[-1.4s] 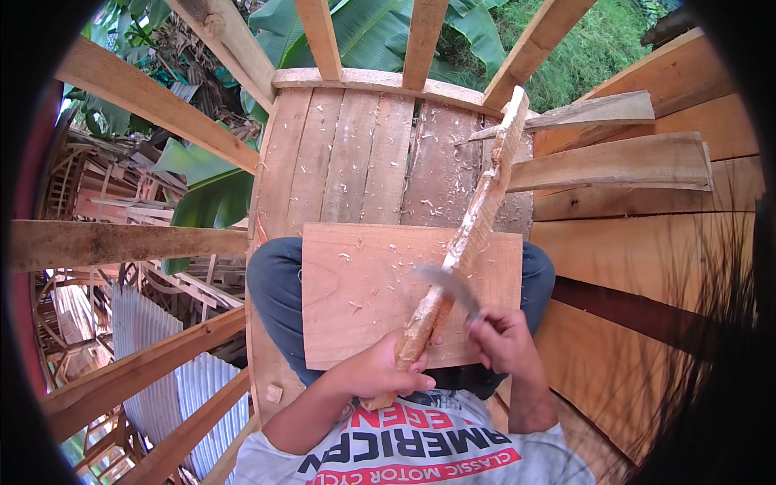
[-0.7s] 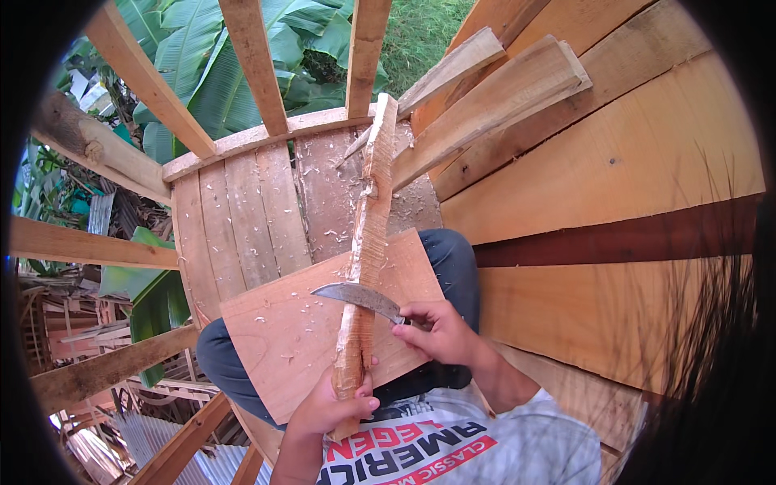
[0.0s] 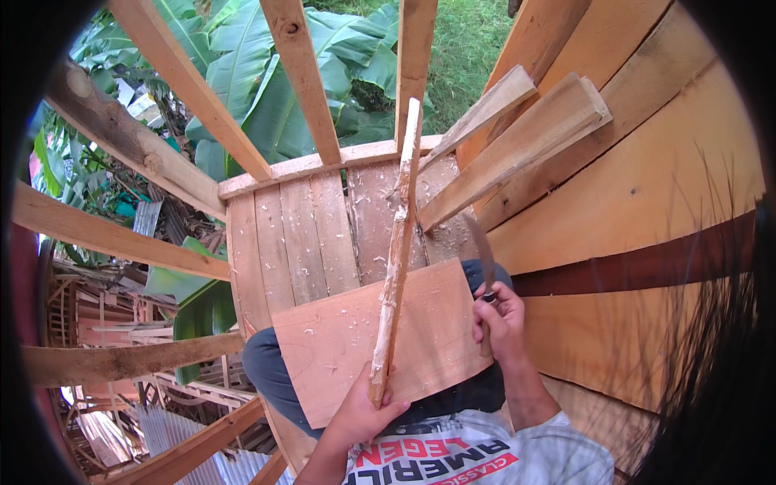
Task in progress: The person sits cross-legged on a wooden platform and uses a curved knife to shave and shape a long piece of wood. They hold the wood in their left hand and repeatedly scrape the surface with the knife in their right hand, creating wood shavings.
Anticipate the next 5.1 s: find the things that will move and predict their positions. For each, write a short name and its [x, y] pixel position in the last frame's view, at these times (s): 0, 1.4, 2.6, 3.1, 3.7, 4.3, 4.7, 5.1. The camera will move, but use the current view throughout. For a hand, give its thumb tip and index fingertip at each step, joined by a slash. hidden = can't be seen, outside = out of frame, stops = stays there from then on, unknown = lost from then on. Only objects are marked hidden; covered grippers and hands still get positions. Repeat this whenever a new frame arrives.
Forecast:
long rough wood piece with a knot: [398, 249] [469, 163] [362, 171] [322, 190] [340, 186] [372, 217] [408, 227] [426, 248]
curved knife with dark handle: [487, 269] hidden [522, 291] [523, 291] [519, 279] [444, 327] [430, 339] [453, 303]
left hand: [406, 406]/[393, 371] [429, 368]/[406, 328] [418, 380]/[393, 363] [395, 381]/[370, 362] [400, 377]/[378, 356] [406, 379]/[385, 349] [416, 396]/[403, 361] [423, 404]/[414, 372]
right hand: [478, 300]/[476, 298] [427, 290]/[432, 279] [534, 316]/[542, 309] [538, 308]/[541, 304] [527, 298]/[536, 296] [438, 346]/[460, 340] [423, 354]/[458, 335] [439, 324]/[481, 310]

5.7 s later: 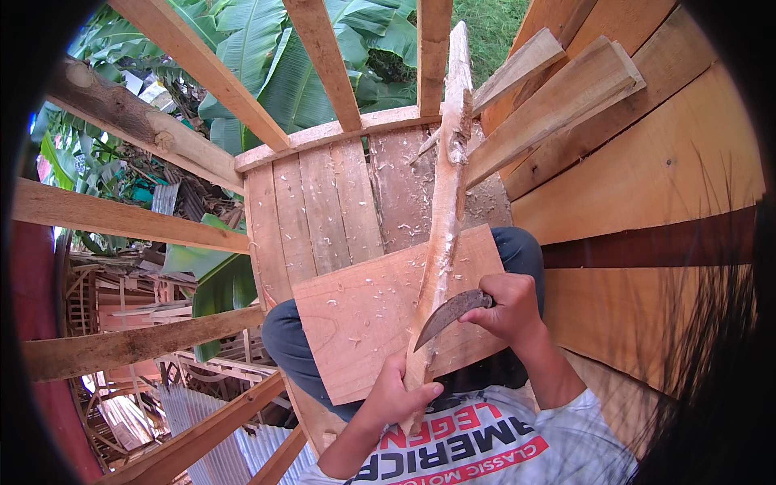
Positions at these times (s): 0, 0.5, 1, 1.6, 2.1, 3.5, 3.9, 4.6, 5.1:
long rough wood piece with a knot: [445, 221] [440, 225] [445, 235] [442, 241] [461, 243] [460, 242] [464, 250] [447, 224] [438, 218]
curved knife with dark handle: [464, 302] [456, 316] [470, 295] [457, 322] [480, 277] [478, 308] [480, 281] [470, 323] [470, 324]
left hand: [443, 385]/[437, 351] [439, 383]/[440, 357] [451, 381]/[442, 350] [432, 385]/[426, 379] [445, 395]/[440, 385] [458, 400]/[449, 375] [446, 398]/[450, 376] [445, 368]/[424, 336] [440, 376]/[435, 346]
right hand: [453, 322]/[491, 301] [444, 337]/[479, 317] [458, 314]/[500, 293] [441, 343]/[477, 323] [462, 300]/[503, 285] [468, 324]/[507, 299] [468, 301]/[507, 286] [439, 330]/[445, 311] [461, 338]/[484, 321]

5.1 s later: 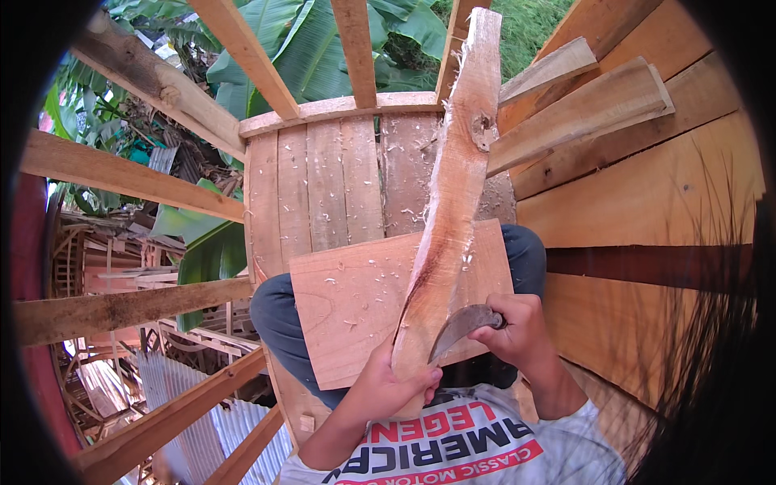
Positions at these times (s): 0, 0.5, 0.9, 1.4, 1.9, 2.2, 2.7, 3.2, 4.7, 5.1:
long rough wood piece with a knot: [453, 206] [479, 229] [488, 210] [477, 218] [498, 212] [496, 222] [444, 214] [486, 225] [459, 224] [436, 202]
curved knife with dark handle: [473, 318] [497, 280] [481, 309] [487, 280] [483, 302] [490, 300] [492, 296] [500, 259] [501, 232] [483, 256]
left hand: [439, 369]/[434, 337] [442, 371]/[453, 361] [450, 392]/[449, 372] [448, 398]/[445, 372] [443, 381]/[427, 352] [448, 390]/[433, 364] [431, 390]/[416, 367] [434, 399]/[417, 376] [424, 397]/[404, 370] [416, 370]/[392, 346]
right hand: [463, 331]/[486, 316] [459, 309]/[455, 296] [477, 330]/[508, 312] [475, 299]/[508, 293] [470, 326]/[510, 306] [477, 320]/[521, 295] [485, 307]/[515, 302] [481, 285]/[517, 282] [494, 240]/[527, 250] [477, 270]/[477, 280]

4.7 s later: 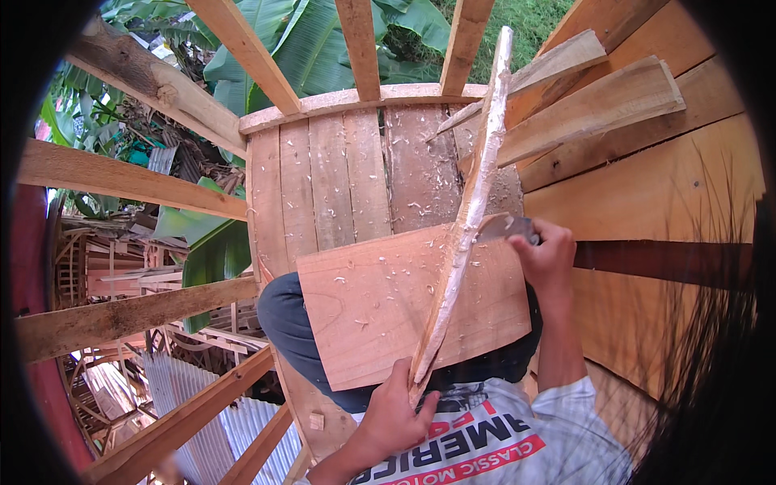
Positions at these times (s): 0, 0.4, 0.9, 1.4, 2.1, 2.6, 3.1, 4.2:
long rough wood piece with a knot: [470, 218] [446, 197] [467, 200] [462, 192] [451, 186] [492, 197] [488, 187] [496, 212]
curved knife with dark handle: [513, 227] [495, 251] [492, 275] [474, 302] [476, 289] [506, 276] [475, 304] [501, 281]
left hand: [437, 395]/[417, 368] [430, 368]/[404, 344] [443, 365]/[416, 326] [444, 362]/[412, 328] [438, 356]/[406, 328] [459, 370]/[464, 352] [457, 362]/[448, 342] [474, 392]/[467, 370]
right hand: [507, 235]/[538, 244] [490, 266]/[489, 276] [451, 297]/[445, 284] [465, 323]/[504, 306] [476, 299]/[485, 308] [461, 304]/[459, 291] [464, 326]/[500, 304] [492, 282]/[533, 270]

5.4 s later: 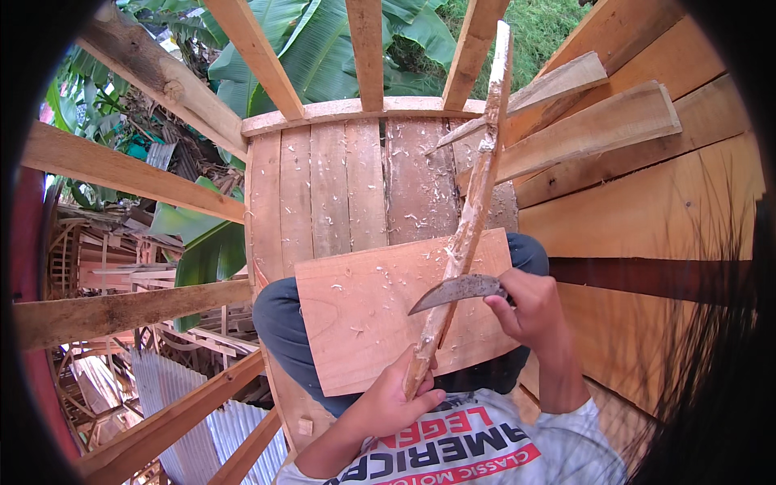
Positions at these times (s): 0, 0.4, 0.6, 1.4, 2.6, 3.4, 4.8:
long rough wood piece with a knot: [473, 218] [458, 215] [457, 216] [453, 227] [443, 231] [442, 233] [449, 236]
curved knife with dark handle: [473, 286] [461, 291] [452, 298] [429, 349] [449, 297] [454, 296] [433, 340]
left hand: [444, 394]/[433, 369] [430, 393]/[422, 367] [425, 397]/[419, 371] [413, 418]/[415, 385] [411, 413]/[416, 379] [411, 418]/[417, 380] [418, 407]/[416, 375]
right hand: [480, 305]/[498, 298] [460, 312]/[483, 301] [447, 326]/[474, 314] [470, 361]/[454, 344] [476, 334]/[459, 324] [473, 343]/[456, 331] [471, 343]/[454, 336]

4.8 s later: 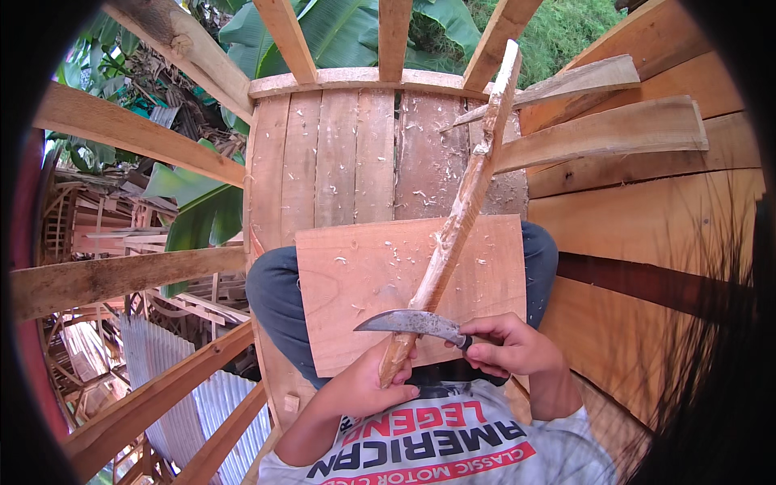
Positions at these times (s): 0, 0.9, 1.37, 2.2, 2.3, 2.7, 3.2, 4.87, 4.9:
long rough wood piece with a knot: [462, 218] [435, 217] [461, 222] [458, 227] [459, 229] [459, 228] [458, 234] [465, 234] [464, 233]
curved knife with dark handle: [436, 326] [495, 282] [449, 318] [439, 320] [464, 277] [467, 277] [518, 232] [493, 264] [467, 299]
left hand: [416, 396]/[415, 362] [407, 395]/[406, 362] [414, 404]/[418, 366] [407, 409]/[418, 368] [407, 408]/[419, 368] [407, 407]/[421, 367] [406, 413]/[421, 373] [420, 408]/[423, 373] [421, 407]/[423, 371]
right hand: [476, 333]/[459, 323] [503, 321]/[490, 310] [478, 344]/[464, 328] [481, 321]/[468, 301] [481, 321]/[468, 303] [480, 319]/[467, 302] [501, 295]/[489, 282] [502, 306]/[488, 297] [494, 325]/[478, 320]

